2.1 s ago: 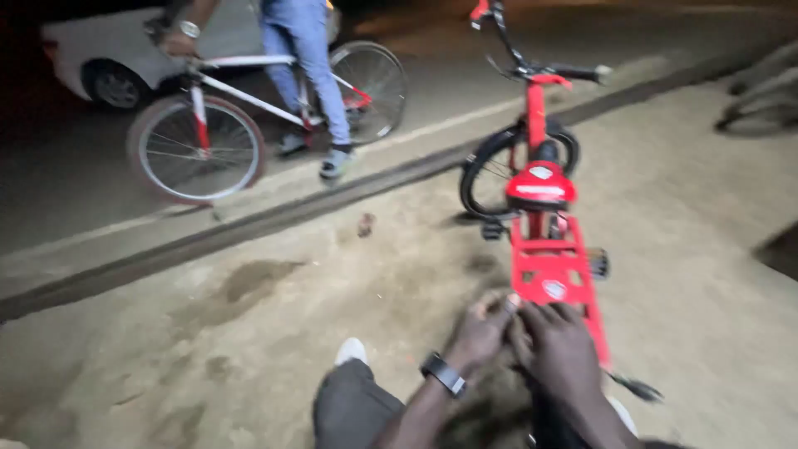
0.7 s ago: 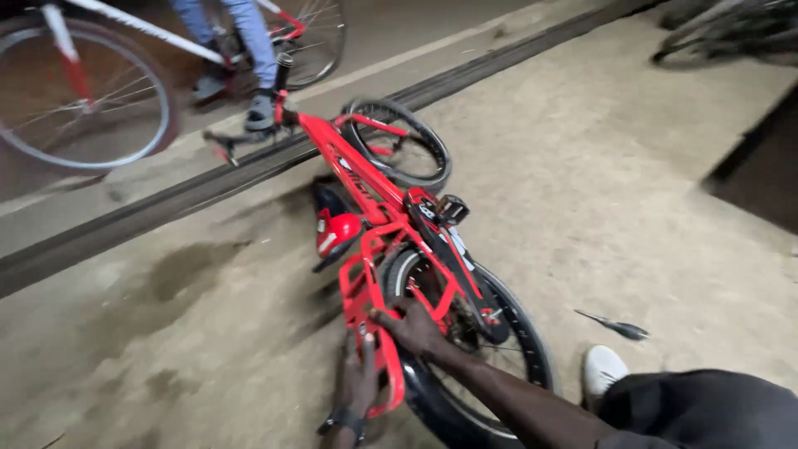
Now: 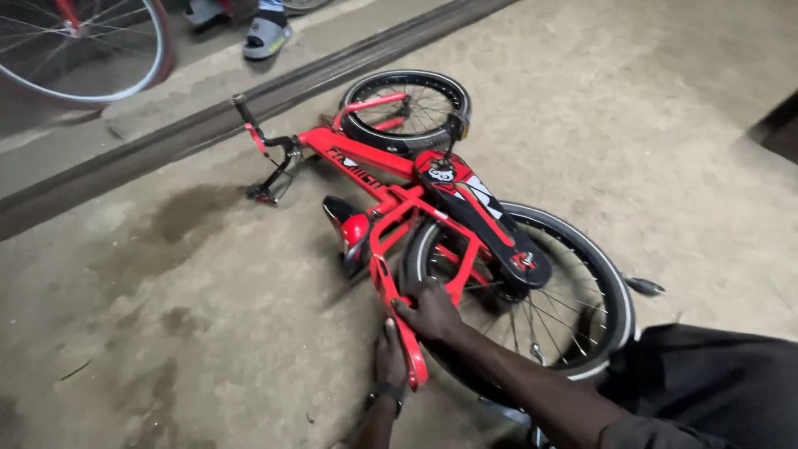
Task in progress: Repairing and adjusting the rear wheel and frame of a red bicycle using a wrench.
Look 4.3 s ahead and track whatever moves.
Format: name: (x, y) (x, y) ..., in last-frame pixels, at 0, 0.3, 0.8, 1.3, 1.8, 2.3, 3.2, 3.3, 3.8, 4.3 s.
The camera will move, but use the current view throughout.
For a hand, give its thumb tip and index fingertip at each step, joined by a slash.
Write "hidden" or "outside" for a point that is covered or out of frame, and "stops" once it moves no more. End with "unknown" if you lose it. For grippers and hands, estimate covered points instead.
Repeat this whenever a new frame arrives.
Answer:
red child's bicycle: (411, 206) (419, 204) (423, 206) stops
small open-ended spanner: hidden (577, 432) (577, 432) (577, 432) (577, 432) (577, 432) (661, 394) (674, 388) (762, 349) outside
left hand: (389, 322)/(397, 317) (392, 319)/(396, 319) (392, 318)/(403, 327) (396, 305)/(402, 317) (524, 259)/(504, 255) (537, 296)/(515, 280) (554, 287)/(535, 269) (558, 288)/(543, 270) (751, 335)/(740, 328) outside
right hand: (395, 301)/(412, 308) (491, 259)/(484, 260) (531, 262)/(530, 251) (530, 261)/(537, 255) (573, 373)/(565, 380) (576, 430)/(574, 427) (559, 425)/(553, 422) (567, 437)/(560, 430) outside outside

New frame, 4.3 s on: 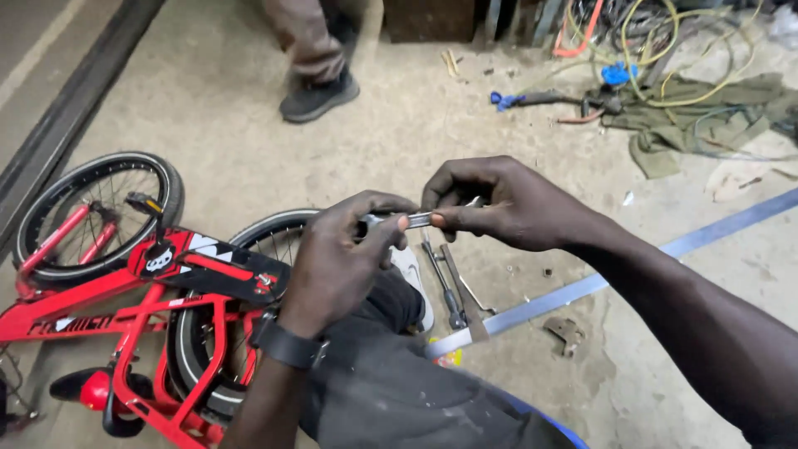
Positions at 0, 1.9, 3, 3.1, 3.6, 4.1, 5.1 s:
long L-shaped socket wrench: (471, 294) hidden (183, 278) (192, 271) (299, 256) (266, 250) (227, 235)
left hand: (407, 219)/(414, 206) (229, 310)/(248, 289) (153, 257)/(162, 249) (163, 258)/(172, 249) (267, 308)/(270, 311) (283, 290)/(284, 293) (292, 292)/(275, 299)

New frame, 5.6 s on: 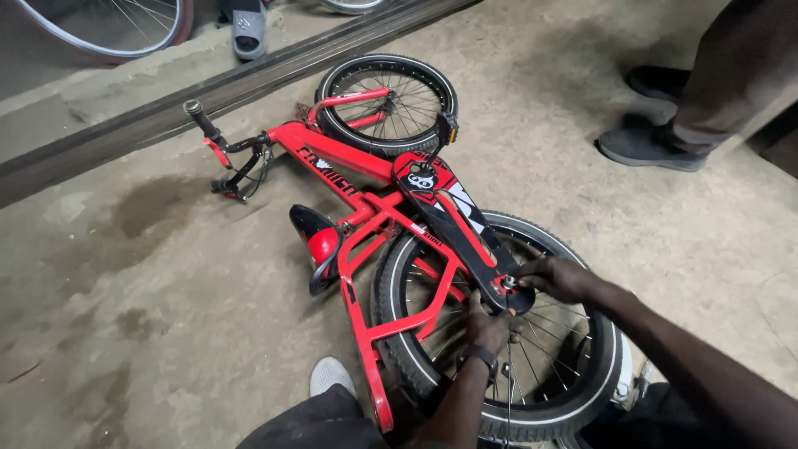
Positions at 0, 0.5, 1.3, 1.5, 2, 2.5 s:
long L-shaped socket wrench: (524, 279) (533, 270) (565, 273) (574, 296) (589, 300) (568, 269)
left hand: (513, 306)/(481, 291) (514, 307)/(479, 287) (493, 277)/(500, 287) (503, 278)/(515, 288) (499, 316)/(488, 307) (512, 322)/(488, 305)
right hand: (516, 282)/(508, 281) (527, 275)/(522, 262) (608, 252)/(622, 218) (551, 303)/(543, 270) (536, 285)/(528, 273) (518, 276)/(503, 273)

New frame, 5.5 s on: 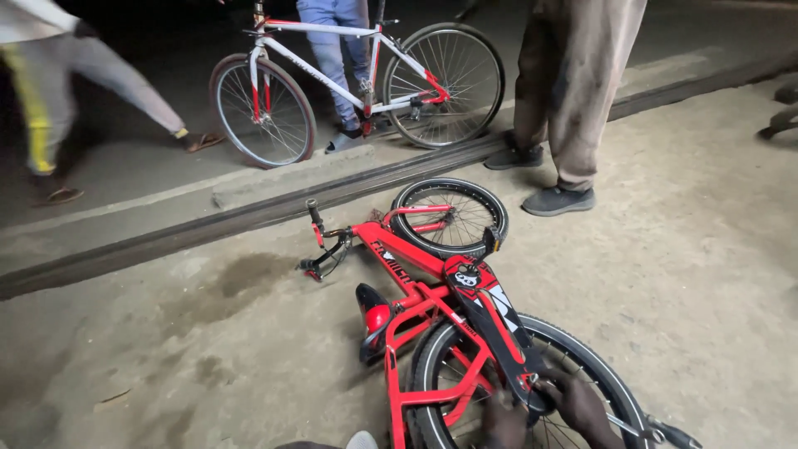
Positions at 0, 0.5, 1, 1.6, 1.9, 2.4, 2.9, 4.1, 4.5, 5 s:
red child's bicycle: (439, 299) (438, 302) (437, 303) (439, 299) (441, 295) (471, 267) (512, 247) (552, 248) (568, 258) (565, 260)
long L-shaped socket wrench: (601, 414) (506, 396) outside outside outside (561, 397) hidden (660, 300) (619, 302) (523, 408)
left hand: (517, 394)/(513, 394) (398, 388)/(392, 403) (378, 377)/(388, 400) (383, 374)/(404, 390) (395, 365)/(414, 379) (477, 337)/(474, 333) (538, 291)/(501, 296) (644, 333)/(639, 309) (611, 308)/(610, 286) (522, 403)/(531, 415)
right hand: (536, 383)/(534, 374) (498, 402)/(492, 397) outside/(455, 446) outside outside (545, 398)/(538, 394) (598, 374)/(596, 392) (647, 314)/(634, 305) (643, 309)/(652, 301) (611, 329)/(637, 302)

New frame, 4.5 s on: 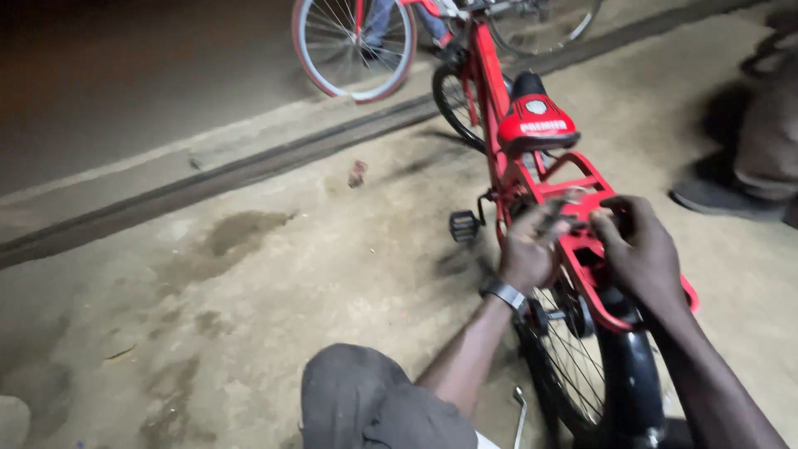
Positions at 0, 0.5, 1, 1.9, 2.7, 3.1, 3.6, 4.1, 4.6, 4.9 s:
red child's bicycle: (530, 181) (525, 183) (521, 182) (537, 176) (528, 176) (529, 175) (542, 172) (550, 178) (541, 180) (546, 175)
long L-shaped socket wrench: (571, 215) (496, 325) (511, 332) (529, 386) (507, 366) (514, 372) (520, 364) (509, 372) (525, 385) (526, 390)
left hand: (565, 221)/(565, 201) (495, 321)/(503, 331) (509, 332)/(512, 318) (522, 325)/(521, 322) (513, 332)/(513, 323) (517, 319)/(525, 333) (520, 324)/(522, 326) stops
right hand: (590, 217)/(600, 210) (562, 239)/(588, 214) (554, 239)/(578, 213) (566, 241)/(584, 211) (569, 244)/(584, 214) (569, 243)/(582, 214) (572, 259)/(578, 219) (586, 260)/(588, 221) (598, 285)/(598, 243) (611, 286)/(607, 252)

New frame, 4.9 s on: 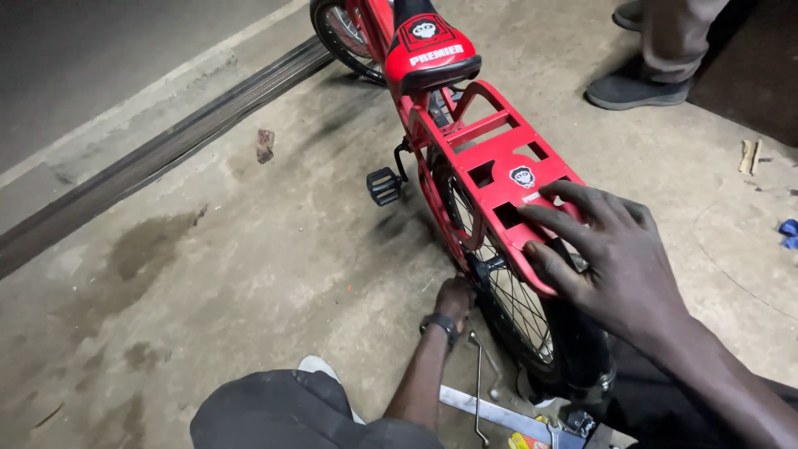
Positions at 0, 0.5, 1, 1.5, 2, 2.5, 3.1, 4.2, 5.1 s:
red child's bicycle: (434, 127) (452, 123) (447, 133) (433, 134) (434, 133) (441, 135) (442, 131) (451, 127) (446, 121)
long L-shaped socket wrench: (481, 339) (469, 322) (491, 343) (481, 334) (479, 335) (478, 340) (492, 330) (479, 330) (474, 327)
left hand: (460, 279)/(468, 281) (469, 286)/(468, 284) (470, 279)/(477, 280) (472, 282)/(471, 282) (466, 274)/(475, 282) (464, 276)/(476, 282) (474, 282)/(471, 283) (467, 271)/(467, 269) (458, 264)/(468, 277)
right hand: (531, 250)/(521, 209) (558, 241)/(551, 202) (564, 241)/(556, 202) (570, 238)/(562, 201) (573, 235)/(566, 203) (571, 235)/(563, 204) (568, 235)/(558, 201) (570, 224)/(566, 197) (561, 222)/(553, 196)

